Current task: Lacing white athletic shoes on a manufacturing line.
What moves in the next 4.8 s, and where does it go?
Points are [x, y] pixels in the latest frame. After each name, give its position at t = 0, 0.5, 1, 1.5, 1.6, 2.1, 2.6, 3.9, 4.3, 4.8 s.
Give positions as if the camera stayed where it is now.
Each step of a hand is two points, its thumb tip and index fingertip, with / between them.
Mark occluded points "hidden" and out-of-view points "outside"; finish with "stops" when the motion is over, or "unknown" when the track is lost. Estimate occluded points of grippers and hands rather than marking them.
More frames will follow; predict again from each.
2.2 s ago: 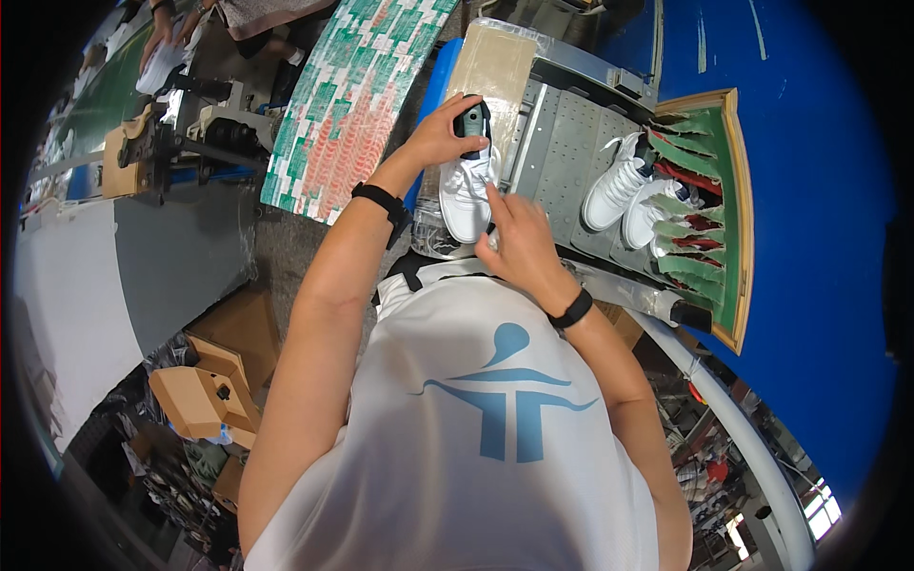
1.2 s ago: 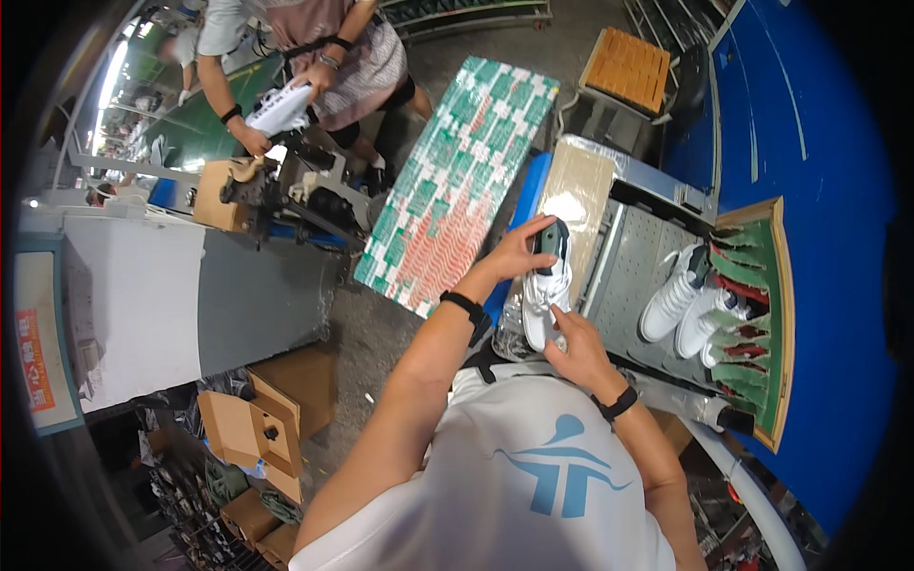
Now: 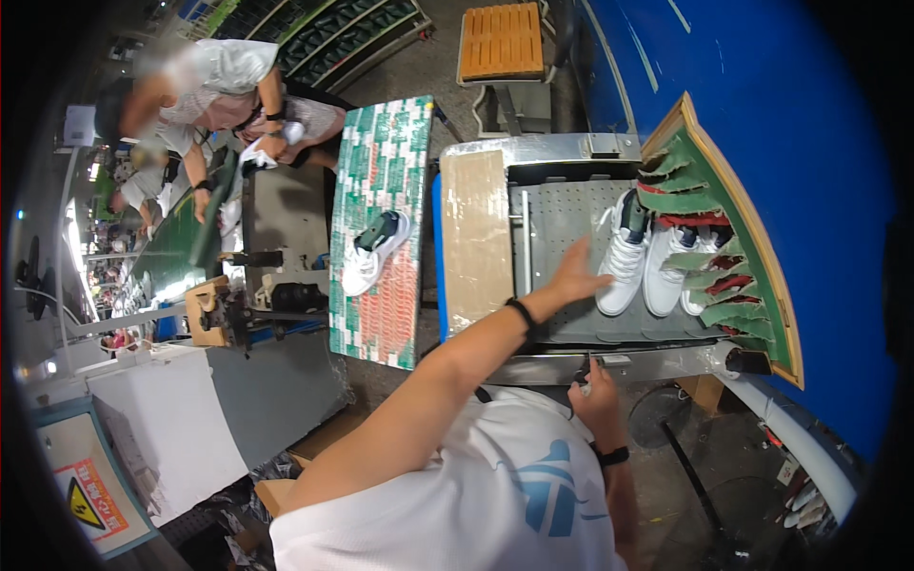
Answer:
white sneaker on green last: [624, 257] [591, 254] [470, 304] stops
small lacing hook tool: [584, 383] [600, 398] [548, 358] [519, 365] [513, 367] [482, 375] [503, 351] [528, 365] [503, 330] [523, 353]
left hand: [608, 278]/[590, 235] [601, 251]/[597, 235] [477, 301]/[454, 279] [406, 291]/[406, 291] [426, 283]/[401, 271] [464, 281]/[447, 244] stops
right hand: [574, 386]/[592, 358] [588, 404]/[607, 378] [540, 369]/[543, 333] [470, 345]/[456, 303] [479, 344]/[465, 301] [478, 388]/[466, 361] [498, 357]/[492, 312] [516, 372]/[512, 331] [493, 340]/[493, 299] [508, 363]/[510, 321]

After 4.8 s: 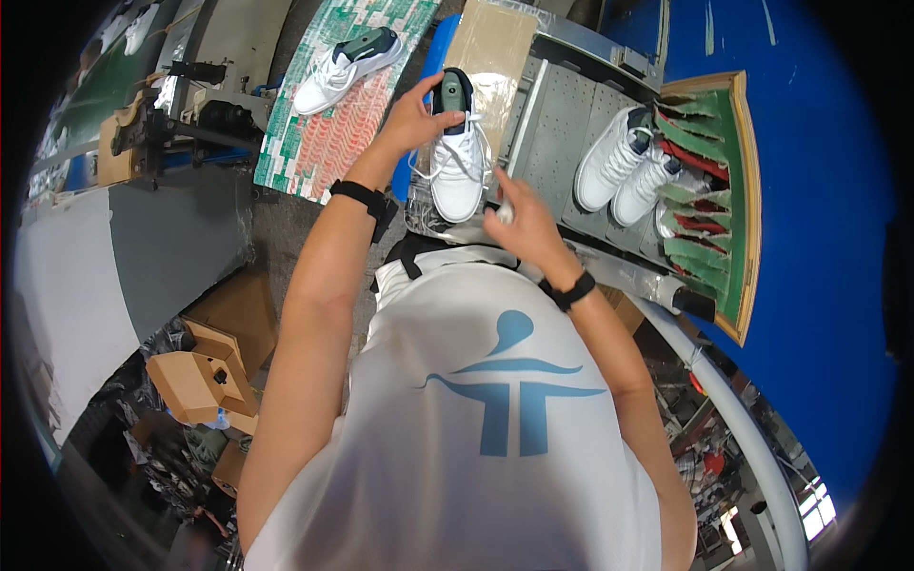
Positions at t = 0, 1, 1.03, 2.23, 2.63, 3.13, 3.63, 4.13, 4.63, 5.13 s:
white sneaker on green last: [457, 150] [456, 151] [455, 152] [457, 147] [454, 147] [454, 146] [457, 147] [457, 147] [453, 148] [429, 142]
small lacing hook tool: [504, 210] [477, 189] [479, 187] [457, 199] [457, 205] [454, 199] [465, 207] [469, 204] [471, 195] [490, 189]
left hand: [460, 121]/[442, 81] [461, 120]/[445, 81] [462, 120]/[446, 81] [469, 123]/[447, 83] [465, 122]/[443, 82] [468, 121]/[445, 79] [470, 123]/[447, 81] [469, 122]/[448, 81] [462, 125]/[445, 82] [391, 124]/[398, 112]
right hand: [487, 216]/[497, 173] [468, 193]/[482, 151] [468, 192]/[483, 151] [450, 200]/[456, 151] [451, 206]/[457, 157] [449, 203]/[458, 154] [457, 213]/[462, 166] [459, 208]/[466, 159] [464, 200]/[473, 151] [477, 193]/[491, 150]

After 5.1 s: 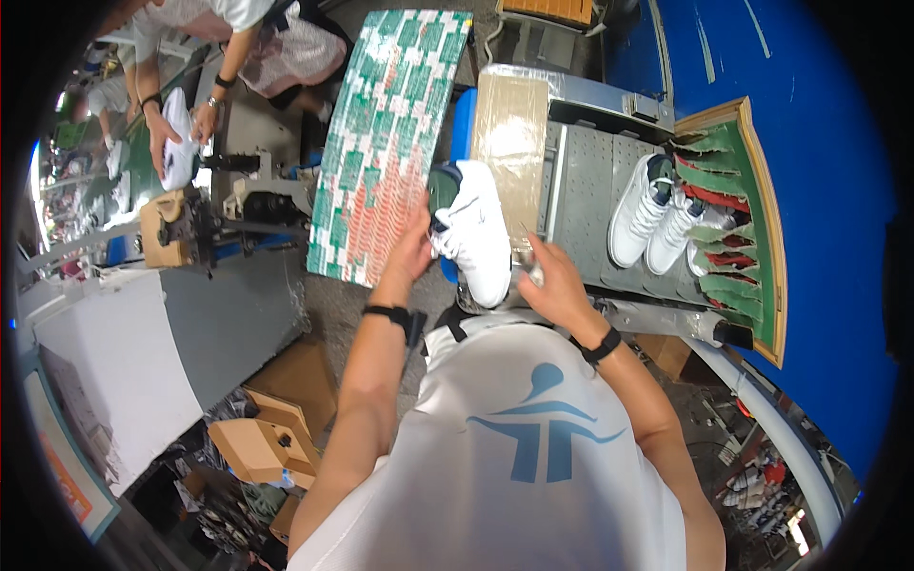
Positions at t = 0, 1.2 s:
white sneaker on green last: [473, 231] [419, 151]
small lacing hook tool: [534, 271] [576, 359]
left hand: [434, 214]/[437, 196] [646, 218]/[626, 170]
right hand: [524, 277]/[531, 233] [567, 355]/[590, 336]

